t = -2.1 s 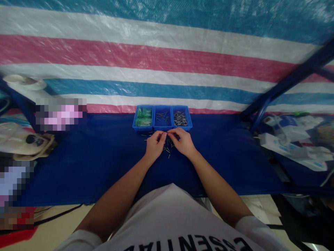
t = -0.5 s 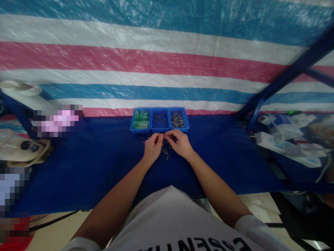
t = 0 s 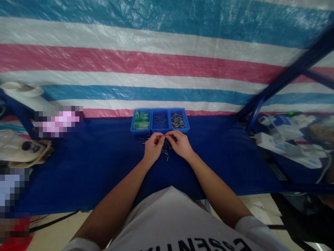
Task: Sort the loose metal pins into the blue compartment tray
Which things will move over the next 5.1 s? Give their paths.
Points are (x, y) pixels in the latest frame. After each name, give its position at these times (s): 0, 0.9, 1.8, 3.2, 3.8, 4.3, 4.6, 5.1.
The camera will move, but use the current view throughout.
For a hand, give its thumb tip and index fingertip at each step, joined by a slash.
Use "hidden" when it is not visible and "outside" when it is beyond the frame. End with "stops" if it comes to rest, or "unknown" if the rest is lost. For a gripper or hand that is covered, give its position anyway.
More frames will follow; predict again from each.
left hand: (164, 137)/(163, 137) (163, 136)/(163, 139) (163, 136)/(164, 136) (158, 134)/(160, 144) stops
right hand: (167, 136)/(165, 136) (166, 137)/(164, 137) (166, 137)/(168, 136) (167, 133)/(169, 142) (168, 136)/(166, 134) (171, 140)/(168, 139) stops

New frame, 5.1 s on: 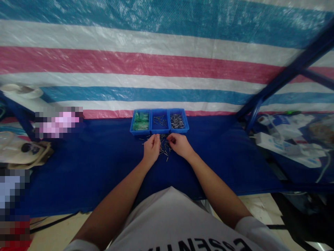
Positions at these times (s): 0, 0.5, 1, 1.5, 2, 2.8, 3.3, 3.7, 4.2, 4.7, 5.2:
left hand: (158, 135)/(159, 145) (161, 136)/(161, 139) (164, 137)/(164, 136) (162, 136)/(163, 140) (162, 137)/(162, 137) (161, 137)/(161, 140) (162, 137)/(162, 137) (162, 137)/(161, 138) (163, 137)/(162, 136) (162, 137)/(163, 138) (163, 137)/(163, 135)
right hand: (171, 142)/(167, 141) (170, 138)/(168, 136) (168, 137)/(169, 134) (166, 138)/(167, 135) (167, 136)/(167, 135) (166, 139)/(166, 135) stops

